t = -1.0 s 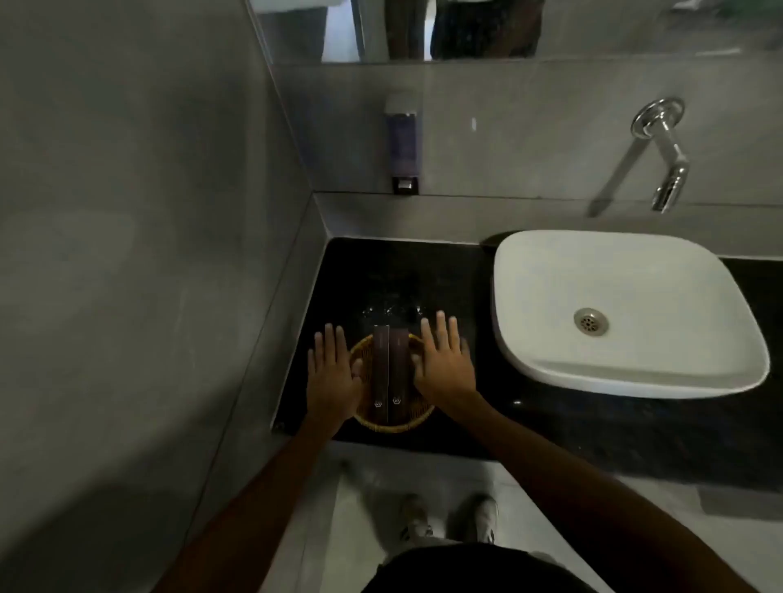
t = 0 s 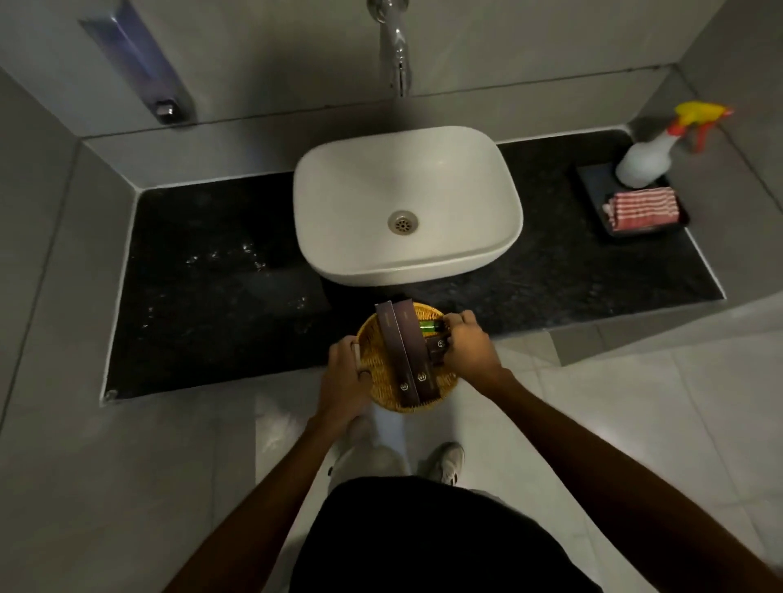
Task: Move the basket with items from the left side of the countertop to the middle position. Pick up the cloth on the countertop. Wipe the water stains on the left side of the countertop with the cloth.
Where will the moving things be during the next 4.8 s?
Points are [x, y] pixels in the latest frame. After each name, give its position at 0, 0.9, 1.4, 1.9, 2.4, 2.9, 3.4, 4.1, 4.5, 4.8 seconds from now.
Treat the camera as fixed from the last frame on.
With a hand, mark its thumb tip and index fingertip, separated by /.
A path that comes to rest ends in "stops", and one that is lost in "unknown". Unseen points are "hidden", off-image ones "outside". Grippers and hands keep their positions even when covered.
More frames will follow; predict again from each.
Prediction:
round wicker basket with brown boxes: [406, 356] [402, 327] stops
red and white checked cloth: [642, 209] [642, 209] [639, 210] [531, 143] [274, 275] [294, 330] [303, 292] [221, 242] [190, 250] [202, 249]
left hand: [369, 372]/[364, 345] [561, 238]/[543, 199] [616, 213]/[599, 186] [504, 161]/[518, 146] [250, 275]/[250, 268] [242, 324]/[232, 303] [245, 327]/[233, 305] [246, 325]/[232, 302] [241, 324]/[223, 300] [218, 272]/[196, 244]
right hand: [446, 348]/[444, 324] [602, 218]/[627, 193] [623, 216]/[631, 200] [537, 129]/[537, 111] [291, 246]/[291, 259] [287, 316]/[327, 303] [279, 286]/[320, 282] [211, 257]/[221, 227] [188, 257]/[195, 226] [255, 271]/[274, 246]

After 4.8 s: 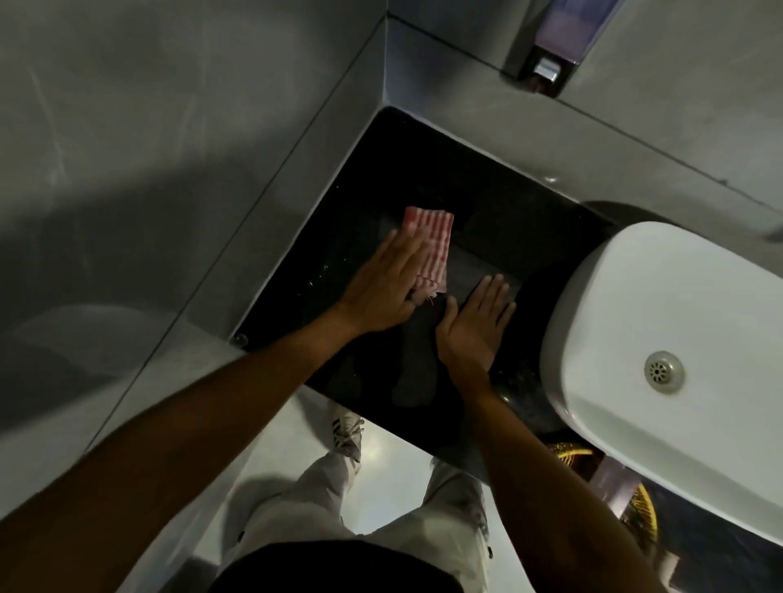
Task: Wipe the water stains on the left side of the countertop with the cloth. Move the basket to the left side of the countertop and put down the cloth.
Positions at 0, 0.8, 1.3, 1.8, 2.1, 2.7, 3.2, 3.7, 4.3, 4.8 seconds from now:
round wicker basket with brown boxes: [606, 492] [606, 492] [606, 492] [606, 492] [606, 492] [606, 492] [606, 492] [587, 525] [412, 381] [395, 343]
red and white checked cloth: [427, 249] [358, 249] [301, 350] [258, 440] [306, 389] [416, 249] [425, 246] stops
left hand: [427, 289]/[424, 238] [394, 258]/[355, 224] [339, 340]/[287, 329] [292, 426]/[244, 416] [288, 377]/[319, 368] [377, 200]/[391, 236] [461, 405]/[465, 348] [554, 539]/[573, 477] [359, 383]/[376, 330] [380, 248]/[361, 221]
right hand: [457, 303]/[494, 285] [462, 302]/[494, 282] [461, 302]/[495, 283] [457, 311]/[489, 291] [369, 352]/[370, 332] [450, 256]/[453, 252] [506, 406]/[534, 360] [618, 577]/[636, 562] [453, 421]/[456, 408] [476, 294]/[475, 295]

